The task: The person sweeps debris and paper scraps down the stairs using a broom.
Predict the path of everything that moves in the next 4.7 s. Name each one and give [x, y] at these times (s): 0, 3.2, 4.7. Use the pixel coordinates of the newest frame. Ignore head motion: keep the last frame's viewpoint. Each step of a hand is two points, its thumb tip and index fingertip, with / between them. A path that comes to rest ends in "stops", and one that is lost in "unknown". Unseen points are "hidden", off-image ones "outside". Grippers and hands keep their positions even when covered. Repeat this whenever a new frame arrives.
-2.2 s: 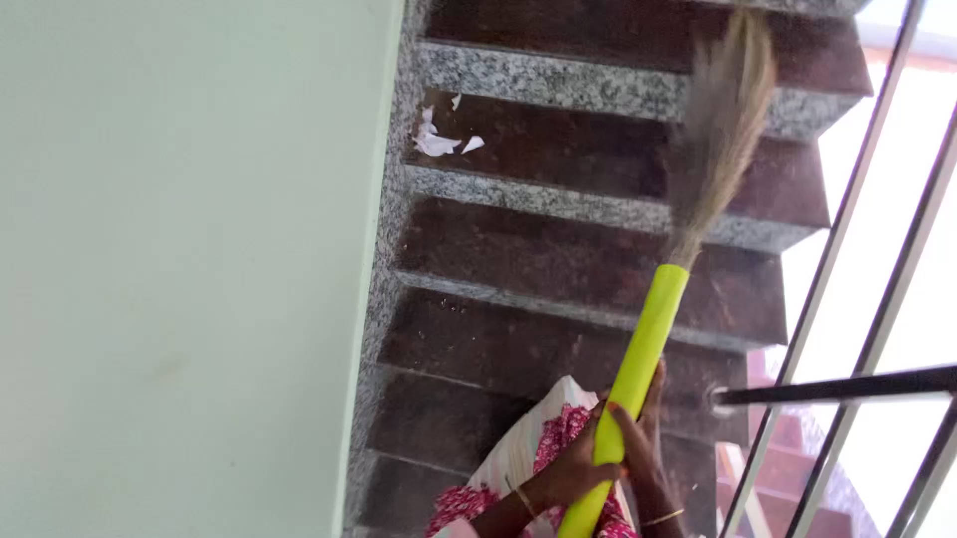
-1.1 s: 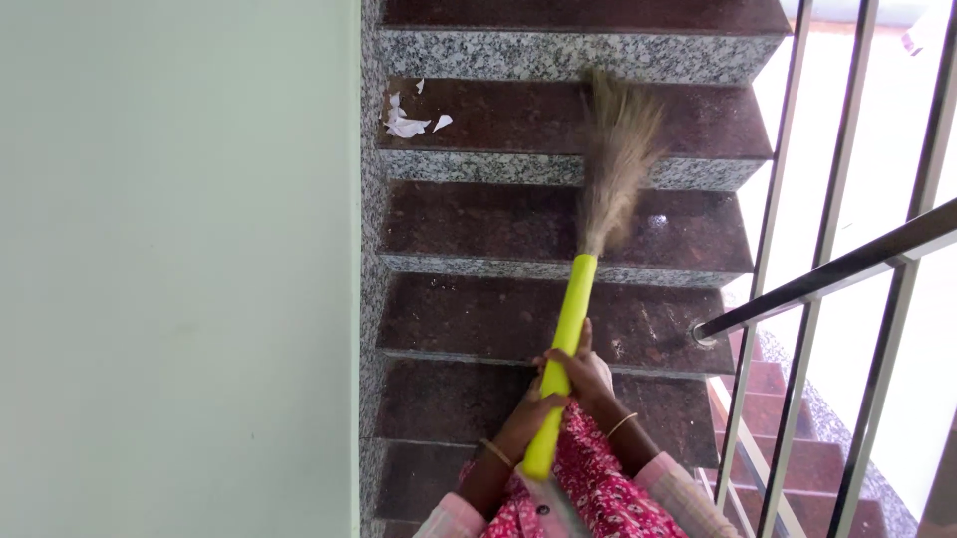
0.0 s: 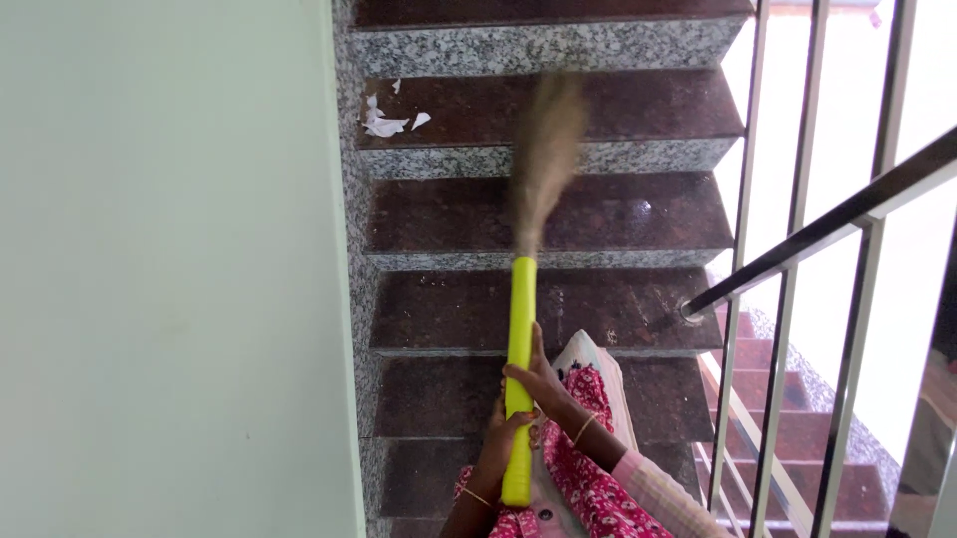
grass broom with yellow-green handle: [523, 284] [680, 230] [605, 255]
left hand: [532, 415]/[523, 390] [661, 299]/[656, 284] [639, 372]/[628, 352]
right hand: [509, 370]/[539, 323] [646, 316]/[677, 284] [604, 330]/[623, 276]

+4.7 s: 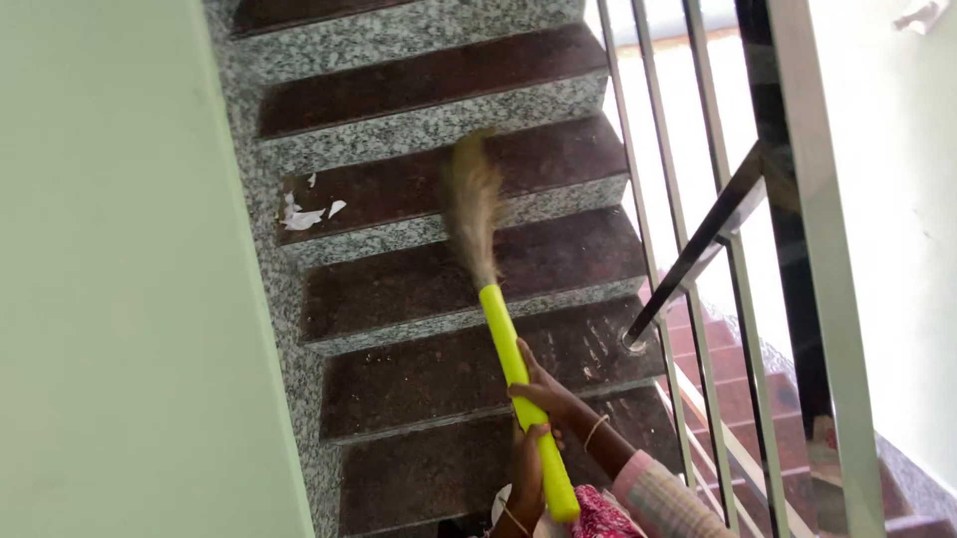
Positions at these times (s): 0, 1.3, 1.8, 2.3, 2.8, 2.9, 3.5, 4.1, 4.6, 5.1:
grass broom with yellow-green handle: [496, 314] [463, 326] [508, 313] [457, 335] [585, 297] [575, 306] [491, 332] [519, 315] [453, 330] [478, 312]
left hand: [546, 426]/[538, 405] [553, 461]/[524, 423] [507, 443]/[497, 396] [543, 491]/[510, 443] [579, 423]/[569, 377] [574, 429]/[564, 386] [582, 471]/[537, 438] [539, 439]/[519, 404] [543, 469]/[505, 431] [500, 430]/[481, 400]
right hand: [507, 389]/[518, 331] [496, 428]/[498, 360] [487, 383]/[508, 354] [482, 431]/[490, 381] [564, 366]/[582, 335] [558, 374]/[579, 343] [527, 434]/[531, 379] [512, 388]/[530, 347] [483, 439]/[491, 379] [471, 385]/[487, 348]

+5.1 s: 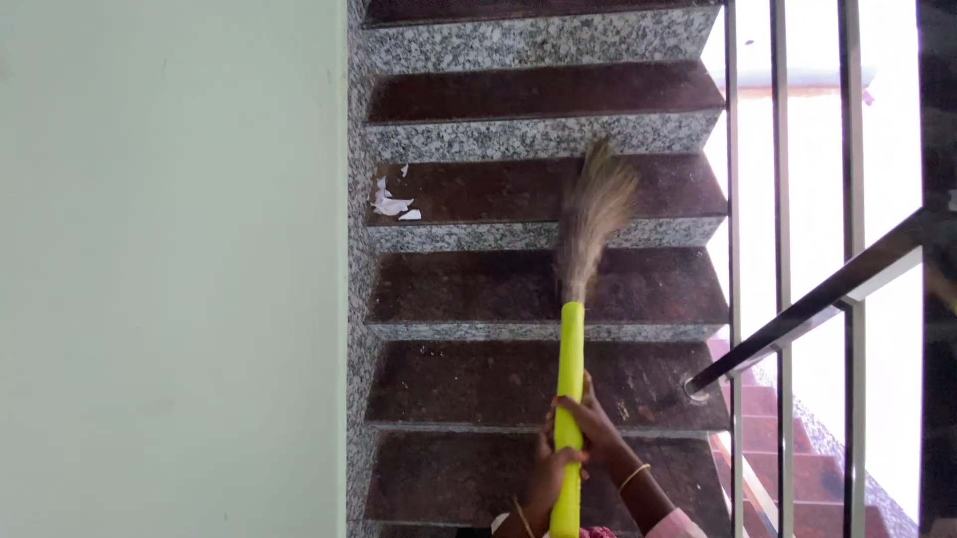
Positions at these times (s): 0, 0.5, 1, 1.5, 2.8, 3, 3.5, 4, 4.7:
grass broom with yellow-green handle: [573, 329] [528, 341] [571, 341] [501, 344] [484, 353] [500, 333] [446, 329] [482, 335] [445, 305]
pile of white paper scraps: [392, 203] [392, 203] [392, 203] [392, 203] [360, 220] [374, 241] [376, 293] stops
left hand: [583, 450]/[559, 417] [607, 493]/[555, 460] [600, 471]/[569, 430] [559, 483]/[522, 449] [576, 484]/[537, 444] [562, 459]/[534, 418] [496, 426]/[479, 404] [520, 383]/[523, 375] [475, 318]/[477, 324]
right hand: [557, 399]/[574, 366] [556, 441]/[560, 389] [567, 418]/[586, 380] [517, 438]/[528, 386] [531, 454]/[525, 396] [534, 429]/[534, 376] [461, 398]/[472, 350] [530, 446]/[532, 378] [488, 398]/[482, 363]

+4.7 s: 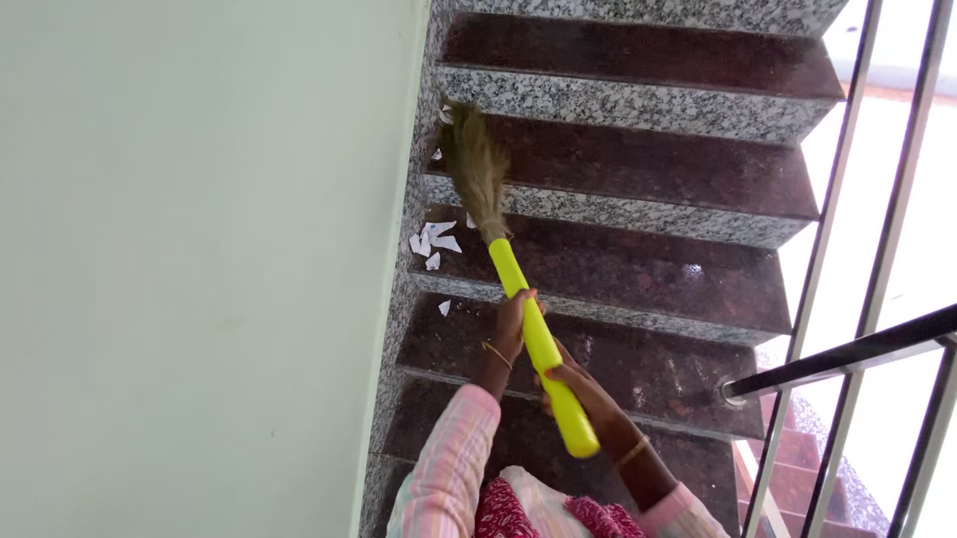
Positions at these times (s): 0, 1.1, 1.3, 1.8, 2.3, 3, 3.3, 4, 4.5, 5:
grass broom with yellow-green handle: [510, 269] [523, 297] [536, 340] [580, 325] [509, 319] [521, 286] [503, 289] [552, 275] [556, 344] [570, 281]
left hand: [534, 287]/[535, 294] [562, 333]/[544, 321] [596, 404]/[584, 393] [634, 404]/[607, 367] [539, 424]/[536, 411] [553, 408]/[549, 390] [561, 387]/[557, 375] [604, 384]/[613, 385] [674, 482]/[686, 468] [624, 389]/[646, 396]
right hand: [550, 374]/[544, 337] [582, 422]/[581, 376] [648, 500]/[630, 440] [697, 514]/[672, 452] [542, 406]/[533, 397] [516, 349]/[525, 317] [512, 345]/[514, 316] [558, 330]/[559, 301] [608, 424]/[592, 379] [586, 345]/[581, 310]

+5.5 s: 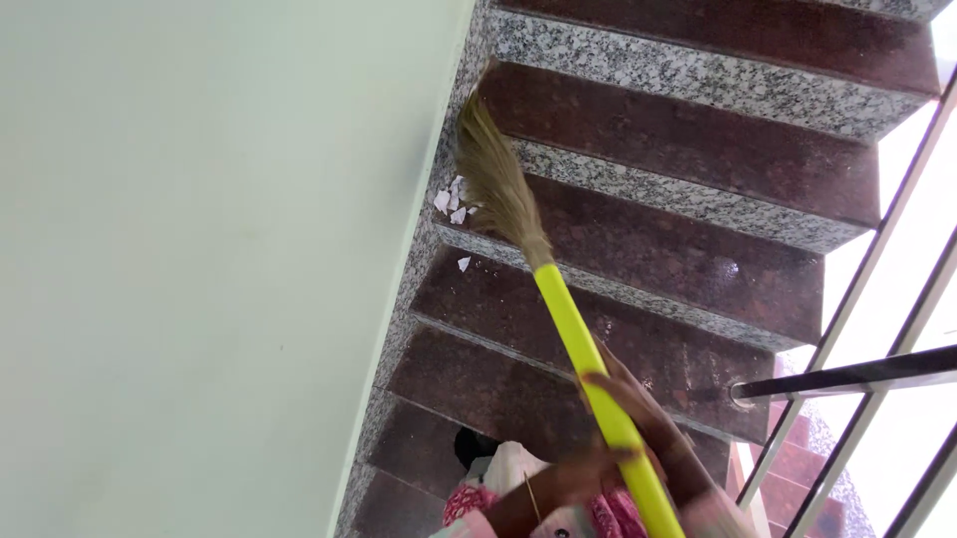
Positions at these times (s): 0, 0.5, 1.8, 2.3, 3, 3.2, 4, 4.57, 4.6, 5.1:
grass broom with yellow-green handle: [556, 293] [570, 225] [532, 286] [599, 273] [606, 335] [684, 331] [558, 232] [567, 282] [577, 288] [567, 228]
left hand: [633, 451]/[650, 451] [593, 313]/[608, 325] [570, 379]/[590, 386] [655, 413]/[662, 406] [698, 502]/[715, 503] [737, 527]/[751, 516] [562, 306]/[570, 315] [632, 408]/[641, 407] [653, 438]/[655, 430] [585, 298]/[601, 310]
right hand: [584, 378]/[583, 335] [571, 277]/[572, 256] [547, 358]/[557, 311] [617, 373]/[631, 314] [658, 449]/[653, 387] [703, 460]/[723, 396] [543, 278]/[561, 249] [590, 372]/[594, 318] [608, 395]/[613, 337] [559, 273]/[570, 238]

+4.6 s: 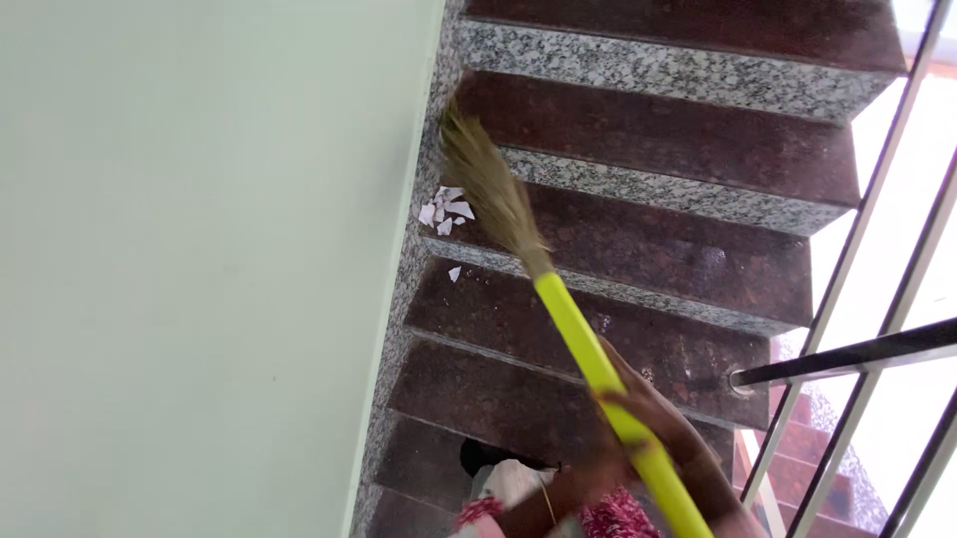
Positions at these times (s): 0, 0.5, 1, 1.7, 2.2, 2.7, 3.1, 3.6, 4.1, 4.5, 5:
grass broom with yellow-green handle: [559, 299] [545, 239] [582, 341] [533, 312] [679, 320] [589, 319] [729, 317] [645, 302] [588, 275] [524, 237] [598, 292]
left hand: [648, 443]/[650, 434] [569, 308]/[586, 317] [700, 499]/[718, 489] [604, 415]/[616, 418] [729, 481]/[730, 471] [629, 427]/[639, 434] [729, 462]/[727, 453] [642, 397]/[653, 407] [631, 401]/[626, 384] [542, 309]/[554, 314] [664, 425]/[671, 430]
right hand: [599, 406]/[599, 346] [542, 284]/[549, 248] [652, 455]/[640, 385] [563, 395]/[564, 342] [695, 443]/[714, 381] [607, 397]/[620, 345] [712, 416]/[750, 367] [623, 366]/[660, 324] [597, 368]/[616, 311] [520, 291]/[540, 249] [622, 389]/[631, 326]

